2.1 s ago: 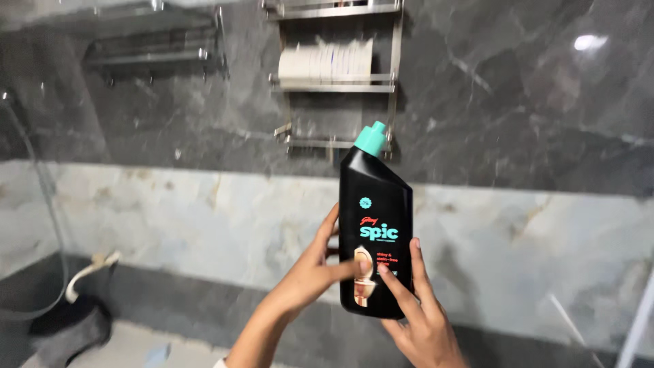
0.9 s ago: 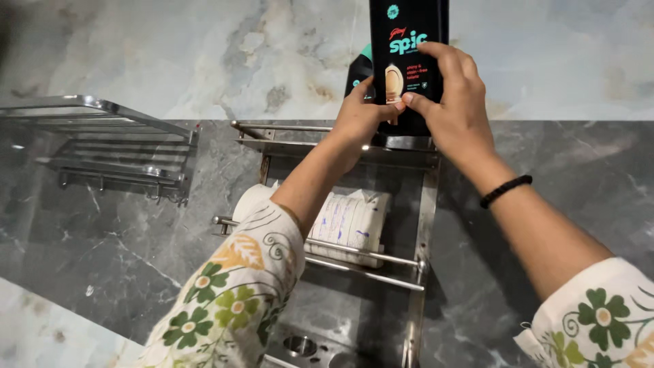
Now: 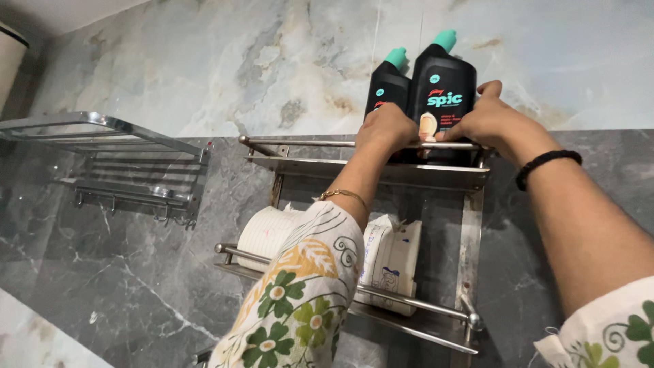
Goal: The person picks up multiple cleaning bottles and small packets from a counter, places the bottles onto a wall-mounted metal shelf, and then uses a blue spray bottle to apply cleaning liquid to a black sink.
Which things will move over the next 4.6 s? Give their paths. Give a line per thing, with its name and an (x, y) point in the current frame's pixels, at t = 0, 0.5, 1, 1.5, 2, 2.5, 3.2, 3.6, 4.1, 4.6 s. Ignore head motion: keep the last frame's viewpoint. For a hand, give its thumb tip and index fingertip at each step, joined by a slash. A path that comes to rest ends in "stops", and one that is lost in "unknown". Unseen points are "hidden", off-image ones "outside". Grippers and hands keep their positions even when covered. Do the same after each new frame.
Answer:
black Spic cleaner bottle with teal cap: (441, 102) (451, 100) (453, 102) (461, 107) (461, 107) (461, 107) hidden hidden hidden hidden
left hand: (417, 136)/(400, 131) (375, 127)/(364, 113) (369, 127)/(369, 132) (381, 120)/(378, 111) (502, 223)/(498, 163) outside unknown
right hand: (441, 140)/(488, 90) (459, 140)/(491, 107) (459, 140)/(490, 116) (476, 113)/(509, 90) (585, 240)/(612, 164) outside unknown

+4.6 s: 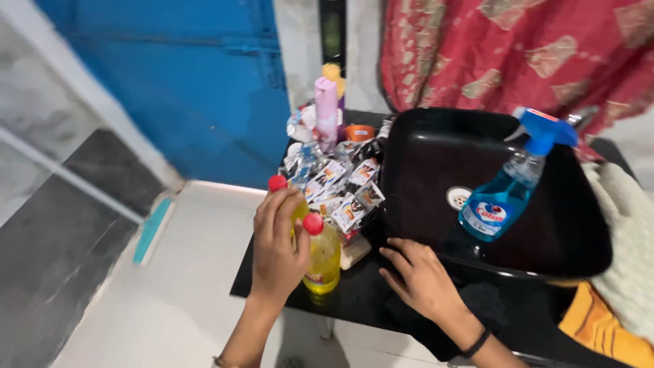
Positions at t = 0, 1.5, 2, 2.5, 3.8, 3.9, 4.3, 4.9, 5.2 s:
yellow liquid bottle with red cap: (288, 208) (288, 208) (304, 209) (304, 207) (196, 352) outside outside outside outside
left hand: (300, 223)/(297, 197) (290, 234)/(274, 206) (306, 236)/(285, 189) (316, 232)/(290, 198) (225, 363)/(197, 361) outside outside outside outside
right hand: (385, 272)/(385, 248) (401, 292)/(407, 269) (399, 304)/(405, 281) (408, 301)/(408, 274) outside/(231, 314) outside/(204, 331) outside outside outside

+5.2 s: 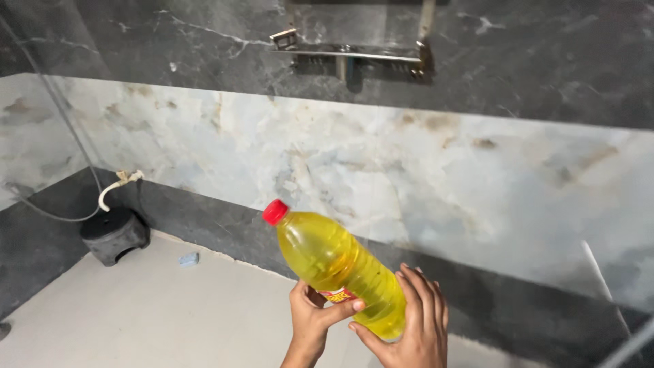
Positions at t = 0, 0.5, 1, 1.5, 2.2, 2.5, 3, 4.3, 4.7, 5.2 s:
yellow liquid bottle with red cap: (339, 271) (338, 137) outside outside outside outside outside outside outside hidden
left hand: (360, 302)/(347, 272) (353, 153)/(326, 141) outside outside outside outside outside outside outside (375, 55)/(367, 11)
right hand: (357, 324)/(404, 274) (344, 196)/(371, 152) (288, 12)/outside outside outside outside outside outside outside (404, 121)/(415, 78)

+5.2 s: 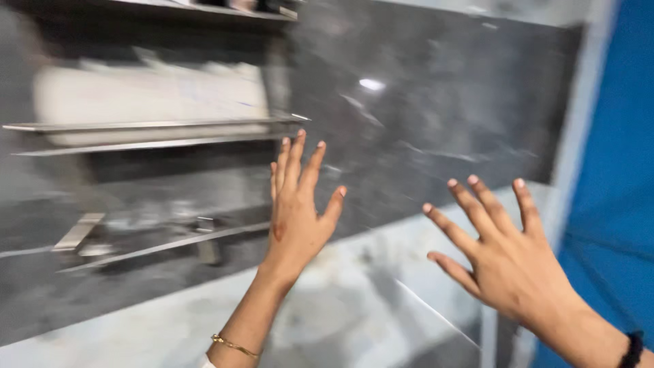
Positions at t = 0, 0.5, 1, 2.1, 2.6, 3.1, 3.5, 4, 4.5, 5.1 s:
yellow liquid bottle with red cap: hidden outside outside outside outside outside outside outside (543, 312) (282, 11)
left hand: (342, 190)/(321, 142) outside outside outside outside outside outside outside (551, 338)/(449, 305) (276, 17)/(230, 23)
right hand: (435, 256)/(429, 205) outside unknown

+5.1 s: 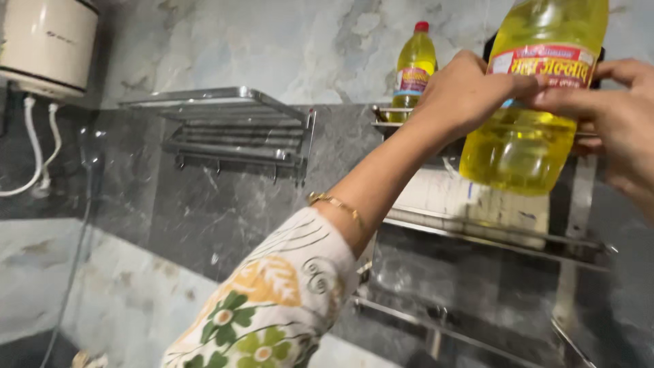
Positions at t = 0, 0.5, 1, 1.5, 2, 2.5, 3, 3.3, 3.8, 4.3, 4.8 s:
yellow liquid bottle with red cap: (414, 76) (414, 76) (354, 101) (355, 98) (354, 97) (344, 95) (314, 98) (314, 98) (314, 98) (314, 98) hidden
yellow liquid bottle with red cap: (536, 82) (455, 56) (423, 65) (407, 93) (402, 95) (401, 89) (393, 81) (393, 81) (393, 81) (393, 81) hidden
left hand: (530, 87)/(490, 99) (405, 84)/(411, 64) (380, 102)/(383, 88) (385, 110)/(379, 82) (385, 112)/(376, 81) (386, 98)/(379, 76) (409, 104)/(409, 104) (414, 116)/(415, 96) (428, 122)/(408, 88) (479, 244)/(465, 198) unknown
right hand: (544, 102)/(567, 84) (475, 49)/(507, 29) (434, 67)/(474, 42) (419, 103)/(441, 100) (413, 104)/(448, 107) (418, 101)/(453, 102) (459, 99)/(467, 90) (459, 94)/(469, 91) (466, 146)/(484, 104) outside/(594, 328) unknown

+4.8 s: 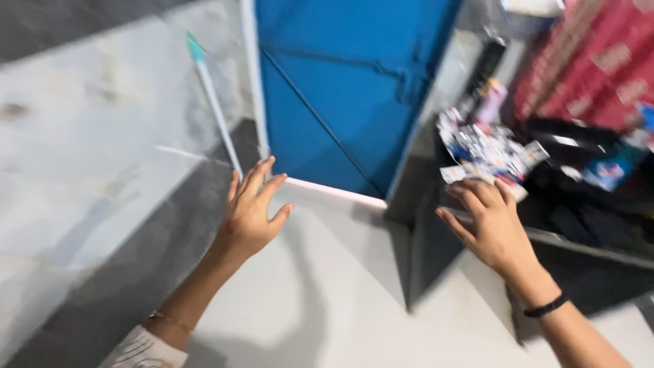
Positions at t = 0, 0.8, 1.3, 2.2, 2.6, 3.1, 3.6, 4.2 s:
black cloth: hidden (600, 203) (602, 200) (577, 212) (472, 186) (531, 226) (551, 202) outside
left hand: (289, 207)/(282, 178) (422, 211)/(417, 195) (500, 229)/(491, 213) (489, 236)/(471, 208) (435, 194)/(429, 188) (462, 195)/(461, 198) (511, 202)/(509, 194) (567, 242)/(547, 227)
right hand: (440, 220)/(448, 194) (517, 230)/(519, 229) (571, 230)/(574, 222) (567, 242)/(575, 223) (466, 223)/(451, 189) (536, 256)/(534, 225) (513, 227)/(527, 205) (637, 260)/(643, 241)

